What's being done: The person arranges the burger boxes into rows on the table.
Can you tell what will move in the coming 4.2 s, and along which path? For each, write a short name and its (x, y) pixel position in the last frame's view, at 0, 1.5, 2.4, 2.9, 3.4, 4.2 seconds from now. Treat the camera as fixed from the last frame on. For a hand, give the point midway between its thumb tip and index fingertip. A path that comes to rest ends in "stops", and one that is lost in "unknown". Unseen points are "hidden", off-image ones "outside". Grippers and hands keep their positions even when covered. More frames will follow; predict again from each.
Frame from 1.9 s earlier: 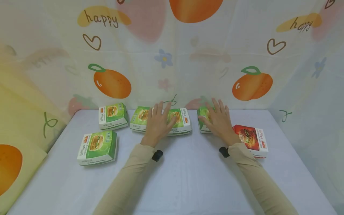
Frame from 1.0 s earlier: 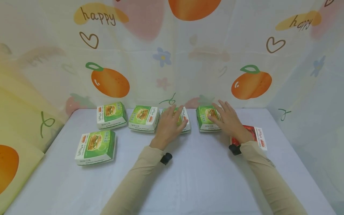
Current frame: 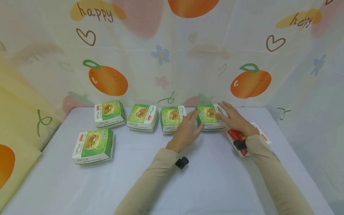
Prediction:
green and white burger box: (210, 117) (211, 117) (213, 117) (213, 118) (214, 120) (217, 124)
red and white burger box: (248, 139) (248, 139) (248, 139) (248, 139) (248, 139) (256, 144)
left hand: (199, 117) (201, 122) (199, 121) (199, 121) (201, 122) (204, 126)
right hand: (213, 109) (214, 111) (218, 113) (219, 114) (220, 119) (223, 126)

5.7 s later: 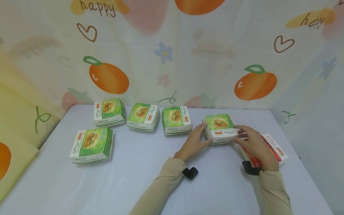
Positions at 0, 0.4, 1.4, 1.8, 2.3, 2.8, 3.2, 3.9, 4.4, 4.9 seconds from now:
left hand: (205, 131) (206, 132) (206, 130) (208, 128) (216, 132) (230, 144) (236, 148) (244, 151) stops
right hand: (229, 133) (229, 134) (231, 132) (235, 131) (241, 133) (251, 137) (259, 140) (270, 145) (270, 151) (268, 152)

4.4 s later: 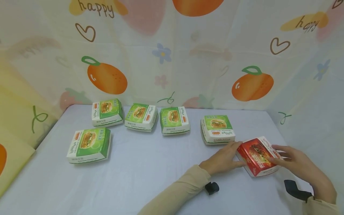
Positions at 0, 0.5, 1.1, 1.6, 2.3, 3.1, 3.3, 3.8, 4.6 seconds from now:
red and white burger box: (259, 156) (256, 157) (247, 160) (239, 160) (234, 163) (232, 167) stops
left hand: (242, 152) (239, 153) (231, 154) (224, 155) (219, 158) (219, 160) (219, 161) (216, 161) (211, 159)
right hand: (267, 151) (265, 152) (258, 155) (250, 154) (243, 157) (239, 158) (238, 158) (241, 161) (237, 162)

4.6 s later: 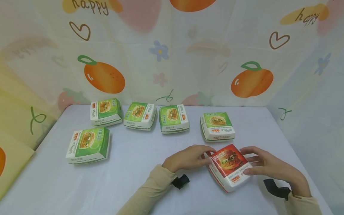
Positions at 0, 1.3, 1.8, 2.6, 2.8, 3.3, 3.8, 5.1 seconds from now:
left hand: (210, 157) (210, 151) (211, 152) (211, 153) (211, 153) (210, 153) (210, 153) (201, 142)
right hand: (237, 159) (237, 155) (238, 155) (239, 157) (239, 157) (238, 157) (239, 157) (236, 150)

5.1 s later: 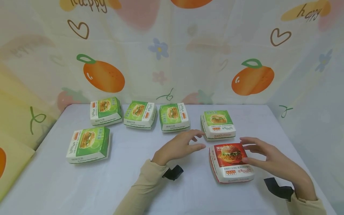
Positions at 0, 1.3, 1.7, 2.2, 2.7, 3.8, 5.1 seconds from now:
left hand: (202, 140) (175, 120) (171, 118) (166, 118) (164, 119) stops
right hand: (237, 149) (204, 124) (196, 116) (189, 110) (182, 106) (178, 110) (183, 115)

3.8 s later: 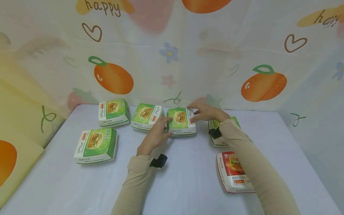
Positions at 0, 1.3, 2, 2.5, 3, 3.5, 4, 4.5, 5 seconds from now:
green and white burger box: (181, 122) (184, 125) (185, 125) (185, 127) (185, 127) (186, 130) (188, 132) stops
left hand: (170, 126) (170, 123) (168, 122) (169, 122) (171, 123) (172, 123) (175, 125) stops
right hand: (185, 114) (190, 119) (193, 122) (192, 123) (193, 123) (194, 126) (196, 126) stops

